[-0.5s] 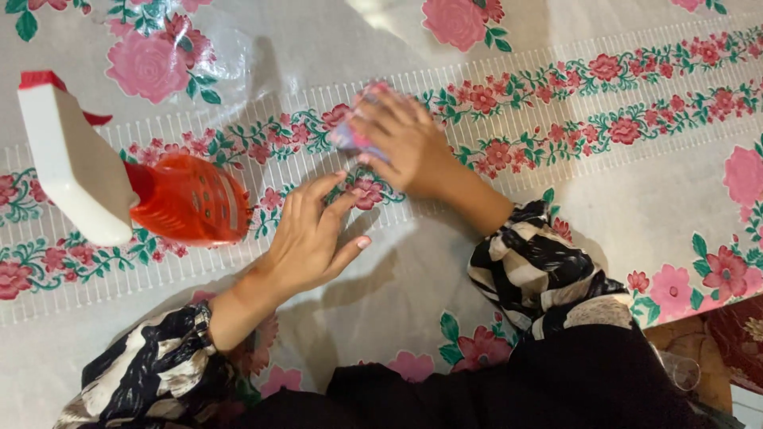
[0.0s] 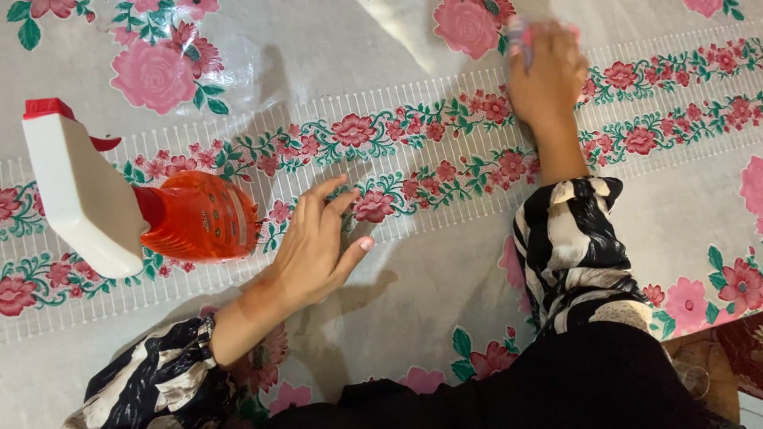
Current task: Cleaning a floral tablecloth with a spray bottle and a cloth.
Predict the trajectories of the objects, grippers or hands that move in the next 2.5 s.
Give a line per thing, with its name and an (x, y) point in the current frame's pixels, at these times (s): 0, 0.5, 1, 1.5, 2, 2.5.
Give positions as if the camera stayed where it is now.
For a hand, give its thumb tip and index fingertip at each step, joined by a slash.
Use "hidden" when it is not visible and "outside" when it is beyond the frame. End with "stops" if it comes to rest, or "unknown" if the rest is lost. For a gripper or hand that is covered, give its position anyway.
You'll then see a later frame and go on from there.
pink and blue cleaning cloth: (536, 42) (408, 66) (319, 45) outside outside outside
right hand: (506, 58)/(523, 32) (397, 87)/(392, 61) (309, 79)/(298, 35) outside (355, 24)/outside (365, 30)/outside

